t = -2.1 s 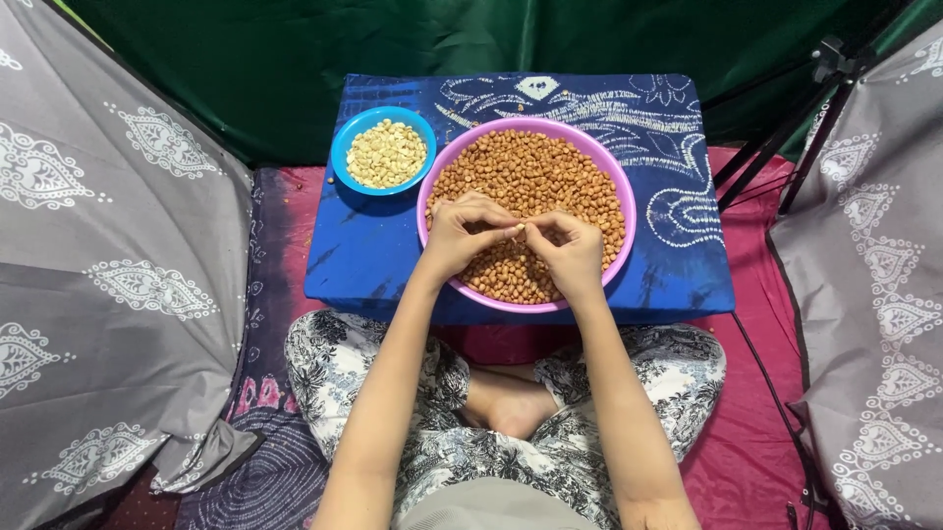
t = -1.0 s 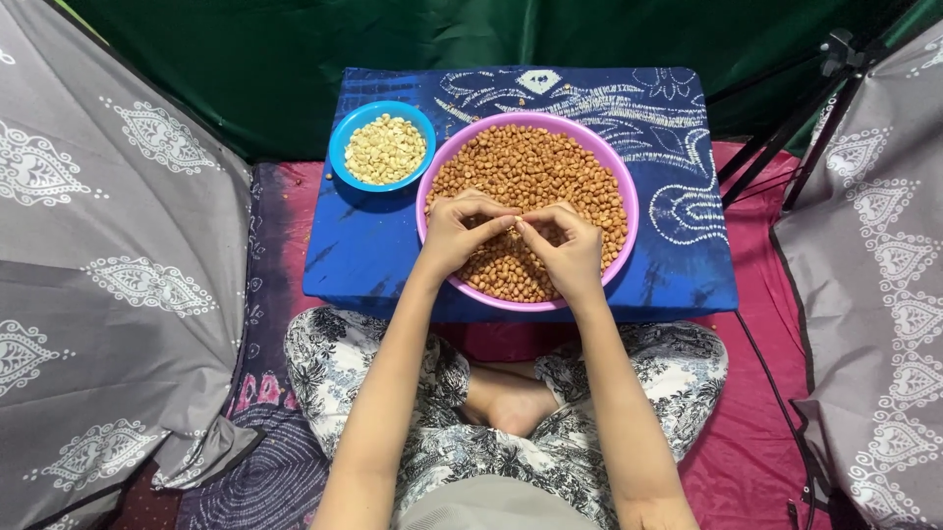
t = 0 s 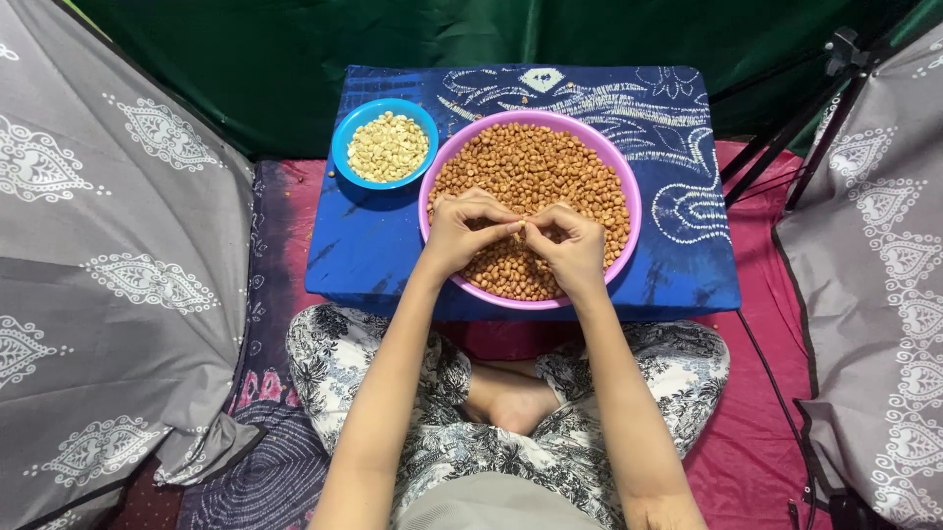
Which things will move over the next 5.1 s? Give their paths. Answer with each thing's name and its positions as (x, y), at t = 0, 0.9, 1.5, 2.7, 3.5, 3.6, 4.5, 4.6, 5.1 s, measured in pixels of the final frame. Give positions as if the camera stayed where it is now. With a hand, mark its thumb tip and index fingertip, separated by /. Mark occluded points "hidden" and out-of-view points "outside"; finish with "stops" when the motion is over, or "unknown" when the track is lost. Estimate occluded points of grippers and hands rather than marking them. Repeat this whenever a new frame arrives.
left hand: (517, 228)/(516, 221) (513, 222)/(510, 213) (516, 226)/(514, 216) (516, 225)/(514, 214) (515, 227)/(514, 220) (516, 228)/(514, 223) (512, 225)/(511, 219) (512, 223)/(511, 218) (508, 209)/(513, 212)

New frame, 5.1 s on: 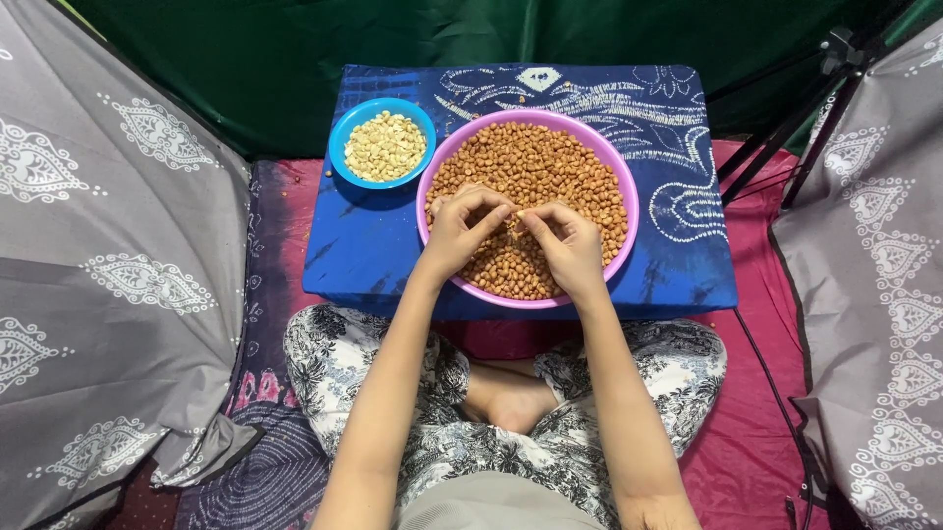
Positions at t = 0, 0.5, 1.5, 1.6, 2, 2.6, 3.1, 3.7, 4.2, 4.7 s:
left hand: (507, 208)/(512, 211) (518, 228)/(515, 217) (509, 225)/(510, 220) (509, 227)/(508, 221) (510, 230)/(506, 227) (509, 229)/(507, 225) (505, 224)/(506, 225) (516, 231)/(511, 222) (507, 211)/(509, 215) (511, 220)/(512, 221)
right hand: (524, 218)/(518, 217) (524, 216)/(518, 226) (521, 222)/(516, 233) (522, 224)/(516, 233) (519, 227)/(516, 235) (521, 224)/(517, 239) stops

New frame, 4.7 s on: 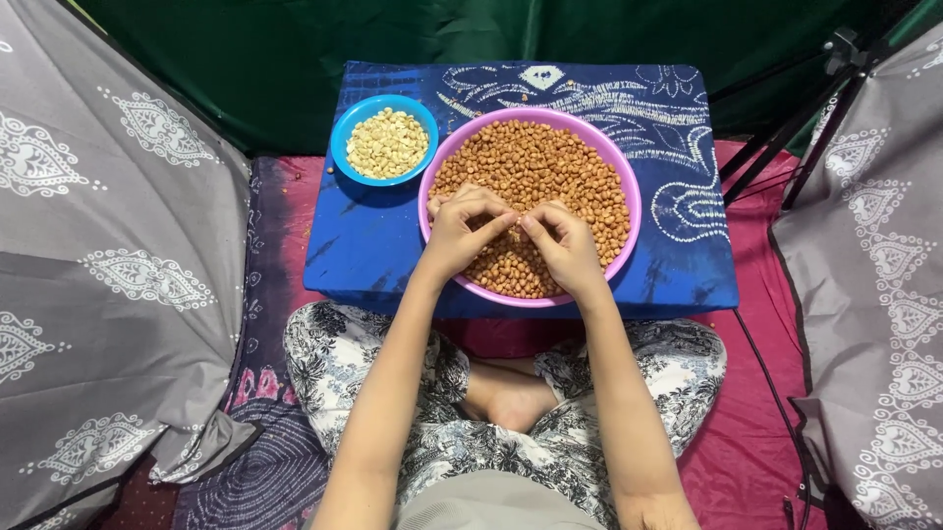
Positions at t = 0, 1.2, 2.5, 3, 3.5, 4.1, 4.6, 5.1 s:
peanut: (519, 216) (519, 219) (513, 219) (515, 217) (515, 217) (477, 195) (407, 152) hidden
left hand: (511, 218)/(512, 219) (513, 227)/(512, 221) (511, 224)/(508, 221) (510, 218)/(508, 218) (515, 222)/(514, 211) (478, 203)/(472, 196) (399, 159)/(395, 153) (437, 151)/(430, 148)
right hand: (526, 219)/(523, 237) (525, 219)/(521, 235) (518, 220)/(518, 233) (520, 220)/(517, 231) (522, 222)/(519, 221) (483, 199)/(484, 192) (418, 156)/(420, 155) (512, 162)/(522, 160)

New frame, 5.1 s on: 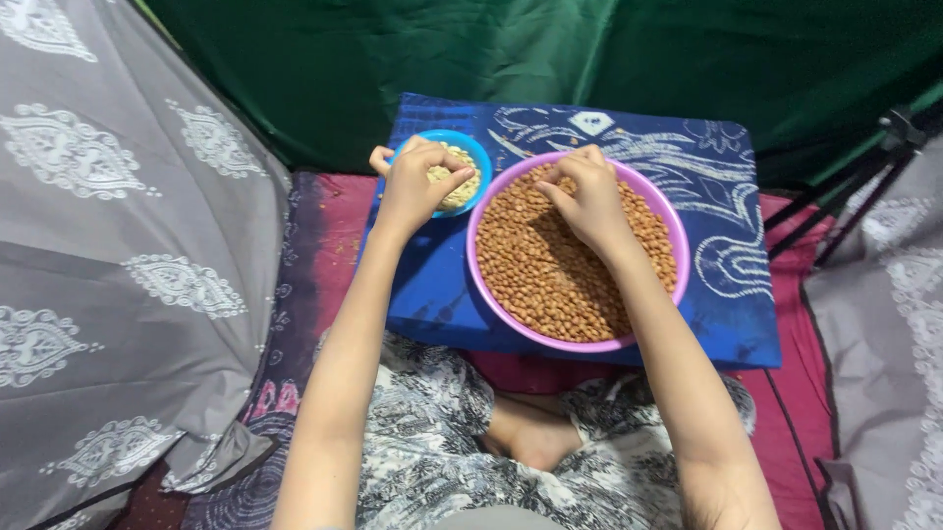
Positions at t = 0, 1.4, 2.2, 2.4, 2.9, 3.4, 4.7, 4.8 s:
left hand: (473, 173)/(466, 170) (542, 235)/(550, 219) (555, 241)/(558, 229) (554, 240)/(559, 232) (547, 246)/(548, 238) stops
right hand: (539, 187)/(550, 186) (559, 248)/(563, 241) (559, 241)/(564, 232) (554, 241)/(560, 231) (550, 244)/(553, 233) (554, 246)/(557, 237) stops

